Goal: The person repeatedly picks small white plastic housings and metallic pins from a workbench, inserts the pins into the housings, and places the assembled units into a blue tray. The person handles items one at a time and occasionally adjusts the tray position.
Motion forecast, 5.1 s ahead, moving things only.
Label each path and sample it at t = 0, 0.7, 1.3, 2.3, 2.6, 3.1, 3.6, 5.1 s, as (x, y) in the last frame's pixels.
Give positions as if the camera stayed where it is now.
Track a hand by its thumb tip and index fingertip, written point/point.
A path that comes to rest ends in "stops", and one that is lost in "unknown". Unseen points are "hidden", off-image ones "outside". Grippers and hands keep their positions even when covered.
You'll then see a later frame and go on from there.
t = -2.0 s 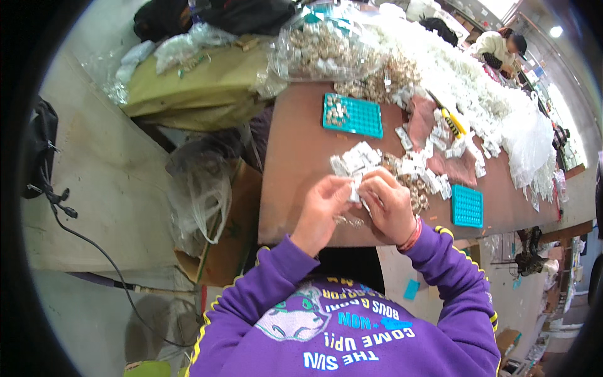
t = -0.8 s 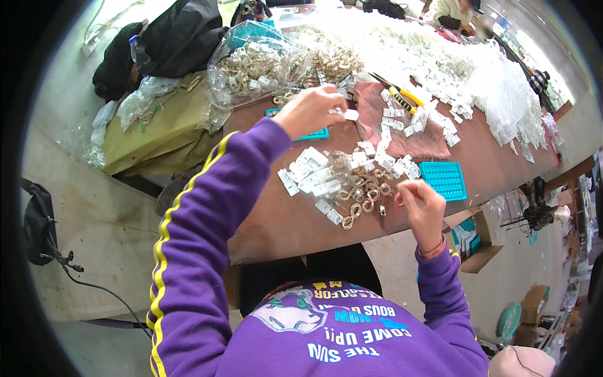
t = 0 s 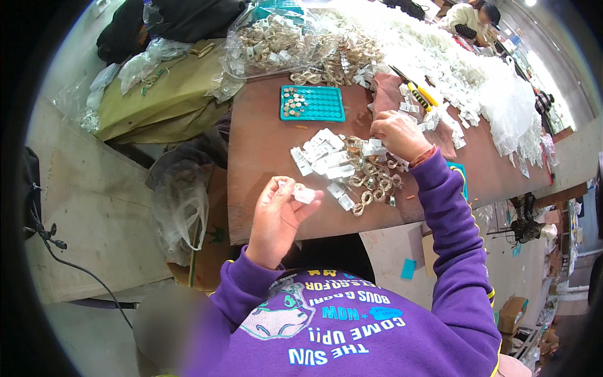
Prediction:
white hinged plastic housing: (303, 195) (301, 194) (301, 197) (290, 168) (292, 173) (284, 175) (295, 187) (325, 193)
coiled copper wire light string: hidden hidden hidden (332, 214) (329, 220) (339, 211) (352, 211) (345, 241)
left hand: (286, 182)/(292, 183) (302, 172)/(308, 164) (302, 175)/(307, 168) (313, 161)/(323, 163) (316, 167)/(327, 165) (314, 170)/(318, 166) (298, 181)/(308, 162) (323, 211)/(315, 200)
right hand: (379, 133)/(374, 132) (392, 111)/(390, 106) (391, 116)/(390, 113) (334, 157)/(331, 153) (333, 184)/(327, 159) (342, 179)/(344, 160) (336, 177)/(332, 171) (331, 213)/(335, 206)

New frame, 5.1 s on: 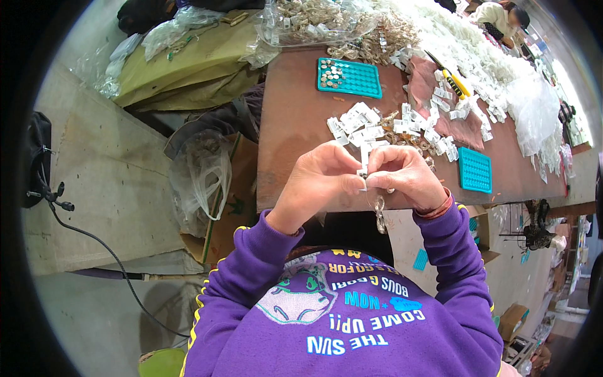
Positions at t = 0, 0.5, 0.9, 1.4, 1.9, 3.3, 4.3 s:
white hinged plastic housing: (364, 164) (358, 158) (353, 156) (336, 125) (329, 116) (329, 115) (339, 119)
coiled copper wire light string: (380, 215) (382, 181) (395, 178) (356, 159) hidden (336, 150) (340, 155)
silver button battery: hidden hidden hidden hidden hidden (341, 94) (337, 124)
left hand: (360, 182)/(353, 170) (356, 162)/(348, 155) (349, 160)/(340, 154) (325, 128)/(329, 128) (321, 122)/(323, 120) (322, 122)/(324, 118) (330, 124)/(332, 122)
right hand: (369, 185)/(373, 178) (374, 155)/(369, 162) (364, 172)/(368, 165) (368, 142)/(369, 129) (348, 79)/(351, 75) (346, 95)/(345, 89) (348, 129)/(343, 120)

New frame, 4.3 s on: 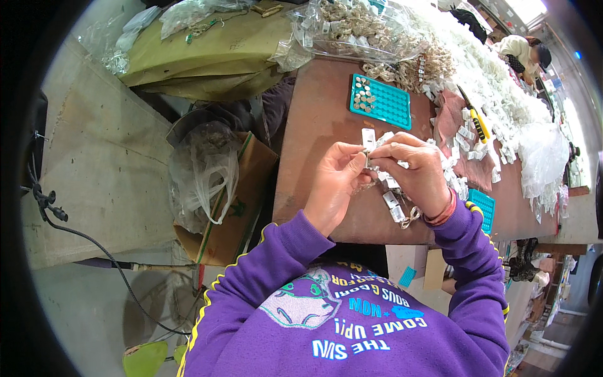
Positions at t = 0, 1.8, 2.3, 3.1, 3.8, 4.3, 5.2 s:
white hinged plastic housing: (369, 149) (362, 143) (371, 152) (385, 170) (389, 186) (389, 187) (356, 174)
coiled copper wire light string: (364, 187) (362, 183) (368, 185) (376, 210) (377, 223) (374, 216) (353, 195)
silver button battery: hidden (372, 89) (372, 157) hidden hidden hidden hidden
left hand: (360, 153)/(361, 151) (352, 151)/(355, 146) (363, 158)/(363, 155) (373, 161)/(385, 155) (382, 183)/(391, 172) (379, 187)/(385, 177) (346, 177)/(348, 162)
right hand: (378, 162)/(375, 153) (381, 93)/(380, 88) (378, 161)/(380, 154) (388, 175)/(392, 154) (393, 199)/(391, 177) (391, 196)/(388, 179) (369, 144)/(378, 141)

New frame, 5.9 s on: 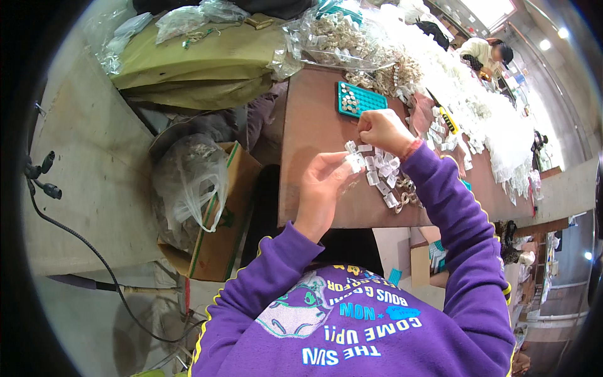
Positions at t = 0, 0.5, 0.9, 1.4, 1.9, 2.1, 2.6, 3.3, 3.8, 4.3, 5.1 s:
white hinged plastic housing: (355, 162) (365, 163) (367, 167) (369, 170) (368, 172) (369, 171) (365, 172) hidden hidden hidden hidden
coiled copper wire light string: (351, 184) hidden hidden hidden hidden (364, 191) (360, 192) hidden hidden hidden hidden
white hinged plastic housing: hidden hidden hidden hidden hidden hidden hidden hidden (367, 122) (347, 155) (340, 170)
coiled copper wire light string: hidden hidden hidden hidden hidden hidden hidden hidden hidden (408, 130) (389, 173)
left hand: (345, 165)/(346, 153) (354, 161)/(357, 152) (356, 163)/(364, 157) (360, 166)/(366, 159) (359, 167)/(366, 161) (359, 168)/(365, 163) (353, 168)/(360, 164) (378, 80)/(384, 63) (370, 124)/(355, 124) (348, 134)/(358, 134) (368, 159)/(369, 148)
right hand: (362, 133)/(363, 131) (380, 151)/(379, 146) (377, 159)/(377, 157) (373, 170)/(375, 168) (375, 173)/(378, 169) (376, 178)/(380, 172) (375, 177)/(378, 172) (405, 203)/(407, 199) (422, 169)/(421, 164) (417, 134)/(417, 132) (394, 183)/(393, 175)

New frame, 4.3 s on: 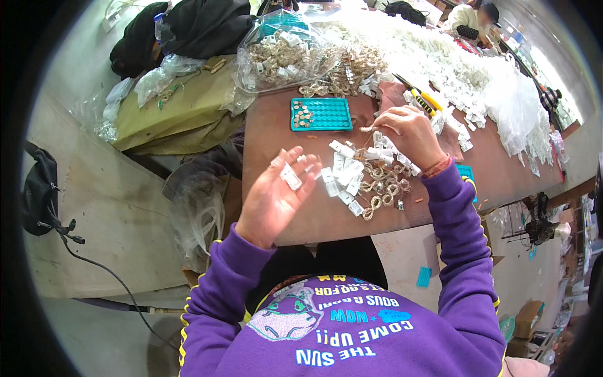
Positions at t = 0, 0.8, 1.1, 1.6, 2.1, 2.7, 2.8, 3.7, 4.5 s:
white hinged plastic housing: (289, 175) (279, 192) (282, 192) (305, 194) (317, 192) (334, 205) (338, 208) (329, 190) (325, 198)
coiled copper wire light string: (367, 128) (341, 182) (337, 206) (342, 206) (346, 217) (344, 246) (345, 251) (370, 235) (362, 214)
left hand: (283, 156)/(299, 151) (303, 176)/(307, 164) (306, 177)/(311, 166) (312, 192)/(317, 174) (318, 201)/(315, 181) (330, 218)/(324, 207) (334, 220)/(329, 210) (331, 202)/(320, 196) (323, 202)/(314, 197)
right hand: (380, 129)/(379, 127) (347, 192)/(348, 182) (347, 192)/(348, 173) (337, 196)/(338, 185) (337, 195)/(331, 195) (338, 212)/(337, 211) (342, 214)/(338, 212) (352, 219)/(353, 212) (344, 207)/(344, 208)

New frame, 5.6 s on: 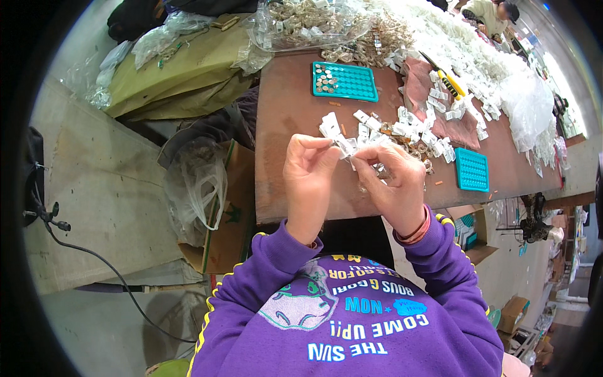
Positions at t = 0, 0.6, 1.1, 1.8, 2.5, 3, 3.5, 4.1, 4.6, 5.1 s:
white hinged plastic housing: (341, 142) (342, 142) (317, 105) (319, 111) (320, 108) (327, 108) (333, 110) (325, 111) (324, 109) (331, 111)
coiled copper wire light string: (369, 183) (353, 189) (336, 149) (334, 160) stops
silver button battery: hidden hidden hidden hidden (331, 74) (327, 109) (332, 112) (328, 118) (327, 117) hidden
silver button battery: hidden hidden hidden hidden hidden hidden hidden hidden (328, 77) (330, 112)
left hand: (339, 150)/(328, 145) (328, 146)/(332, 143) (309, 108)/(313, 107) (312, 116)/(316, 115) (313, 114)/(317, 112) (322, 116)/(322, 113) (325, 116)/(325, 114) (318, 116)/(322, 116) (317, 115)/(319, 112) (323, 117)/(323, 115)
right hand: (357, 161)/(362, 156) (352, 166)/(352, 159) (350, 76)/(347, 71) (331, 68)/(326, 61) (335, 73)/(334, 68) (337, 110)/(333, 105) (344, 115)/(338, 107) (343, 110)/(331, 94) (331, 76)/(333, 72) (335, 116)/(339, 109)

